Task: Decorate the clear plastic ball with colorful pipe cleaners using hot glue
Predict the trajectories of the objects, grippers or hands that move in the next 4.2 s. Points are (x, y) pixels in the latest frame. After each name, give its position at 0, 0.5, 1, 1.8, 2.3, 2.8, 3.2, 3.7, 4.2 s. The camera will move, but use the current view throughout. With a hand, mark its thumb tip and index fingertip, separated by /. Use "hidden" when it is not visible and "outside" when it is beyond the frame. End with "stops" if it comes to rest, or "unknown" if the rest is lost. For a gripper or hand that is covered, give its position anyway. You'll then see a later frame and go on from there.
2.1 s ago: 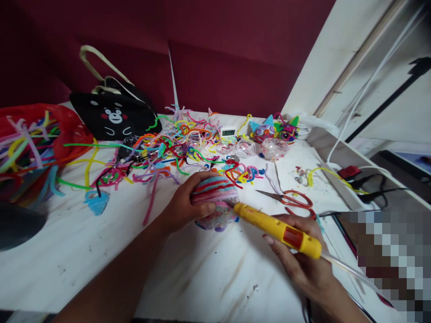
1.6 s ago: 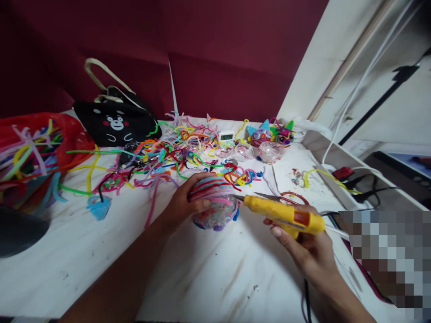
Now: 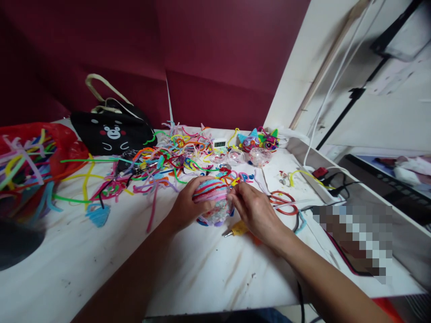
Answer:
clear plastic ball decorated with pipe cleaners: (213, 201) (215, 201) (218, 205) (236, 169) (240, 169) (253, 151) (252, 152) (251, 155) (251, 156)
left hand: (214, 202)/(212, 181) (217, 203)/(213, 180) (211, 196)/(209, 178) (237, 151)/(235, 151) (249, 152)/(240, 149) (221, 145)/(219, 147) (212, 174)/(211, 178) (210, 174)/(211, 178) (211, 175)/(212, 185)
right hand: (229, 195)/(233, 203) (226, 195)/(235, 196) (223, 190)/(225, 181) (244, 153)/(244, 157) (249, 153)/(249, 154) (268, 138)/(262, 142) (266, 140)/(259, 143) (265, 143)/(256, 146) (264, 145)/(259, 150)

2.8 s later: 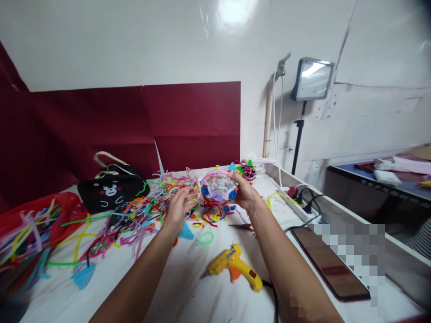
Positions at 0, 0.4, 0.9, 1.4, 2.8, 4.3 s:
clear plastic ball decorated with pipe cleaners: (218, 188) (218, 189) (220, 191) (221, 192) (217, 200) (208, 200)
left hand: (190, 190)/(193, 190) (190, 214)/(192, 218) (189, 215)/(192, 218) (190, 216)/(193, 225) (195, 217)/(197, 225) (207, 189)/(204, 179)
right hand: (227, 176)/(224, 179) (228, 177)/(223, 181) (229, 179)/(223, 183) (229, 180)/(227, 185) (221, 185)/(221, 190) (210, 187)/(214, 184)

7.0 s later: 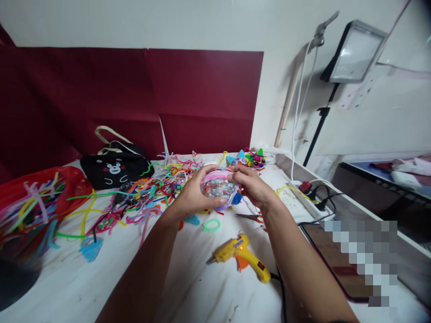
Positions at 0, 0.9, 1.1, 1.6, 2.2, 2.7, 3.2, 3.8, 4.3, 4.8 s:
clear plastic ball decorated with pipe cleaners: (220, 189) (211, 185) (211, 194) (195, 206) (194, 202) (199, 204) (200, 206) (201, 206) stops
yellow hot glue gun: (239, 250) (239, 250) (240, 252) (247, 244) (258, 221) (252, 232) (248, 233) (246, 236) (242, 237) (241, 237)
left hand: (226, 201)/(219, 168) (205, 191)/(205, 161) (203, 195)/(205, 170) (190, 204)/(189, 187) (201, 210)/(182, 185) (207, 214)/(188, 188) (209, 215)/(190, 188) (211, 216)/(191, 190) stops
right hand: (228, 178)/(227, 172) (248, 242)/(249, 234) (251, 271)/(251, 261) (254, 262)/(257, 255) (249, 231)/(257, 222) (251, 239)/(246, 227) (249, 241)/(246, 225) (246, 238)/(242, 229) (247, 239)/(241, 232) (245, 242)/(241, 234)

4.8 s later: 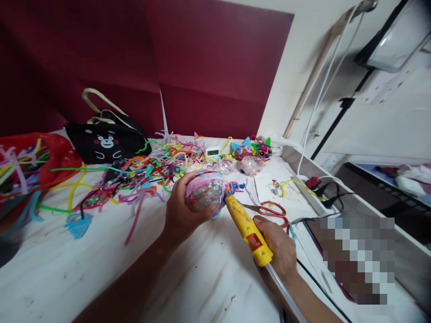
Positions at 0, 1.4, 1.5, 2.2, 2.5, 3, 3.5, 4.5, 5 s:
yellow hot glue gun: (248, 230) (249, 231) (249, 230) (262, 222) (259, 220) (256, 222) (255, 221) (258, 219) (269, 208)
right hand: (252, 236)/(246, 226) (255, 234)/(247, 225) (254, 234)/(247, 225) (258, 230)/(260, 214) (257, 228)/(259, 215) (257, 229)/(255, 218) (257, 229)/(256, 216) (258, 230)/(260, 214) (257, 220)/(257, 214)

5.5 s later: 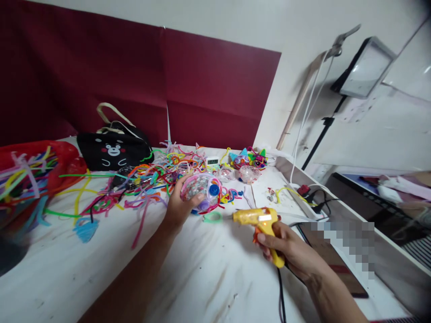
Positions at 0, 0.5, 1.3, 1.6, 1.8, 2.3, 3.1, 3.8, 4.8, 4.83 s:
clear plastic ball decorated with pipe cleaners: (203, 193) (208, 198) (220, 209) (221, 210) stops
yellow hot glue gun: (260, 223) (241, 245) stops
left hand: (204, 193)/(192, 177) (208, 203)/(200, 179) (223, 222)/(217, 189) (225, 222)/(219, 191) stops
right hand: (255, 237)/(260, 239) (248, 219)/(248, 213) (238, 210)/(241, 201) (239, 211)/(242, 201) (240, 211)/(243, 201) (241, 210)/(244, 200) (237, 212)/(242, 201) (236, 215)/(242, 201) stops

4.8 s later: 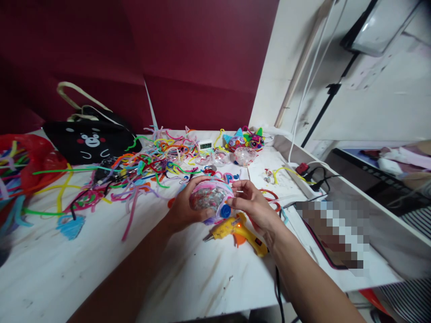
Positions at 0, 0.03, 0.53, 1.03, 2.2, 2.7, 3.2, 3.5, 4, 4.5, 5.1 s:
clear plastic ball decorated with pipe cleaners: (211, 200) (211, 200) (211, 200) (210, 199) (187, 182) (190, 183) (204, 194) (207, 197) (204, 191) stops
short hot pink pipe cleaner: hidden hidden hidden hidden hidden (236, 177) (233, 176) (225, 188) (223, 228) (214, 260) (219, 260)
left hand: (216, 212)/(209, 180) (216, 212)/(209, 180) (215, 211)/(209, 180) (210, 205)/(205, 179) (181, 181)/(180, 165) (187, 184)/(183, 167) (206, 202)/(199, 173) (211, 210)/(206, 175) (208, 204)/(198, 172) (210, 206)/(198, 172) (211, 206)/(199, 173)
right hand: (228, 203)/(234, 187) (228, 203)/(234, 187) (227, 202)/(234, 186) (234, 191)/(237, 185) (232, 178)/(234, 173) (234, 179)/(236, 174) (235, 185)/(237, 182) (231, 194)/(232, 192) (233, 230)/(227, 233) (227, 259)/(221, 271) (249, 239)/(242, 237)

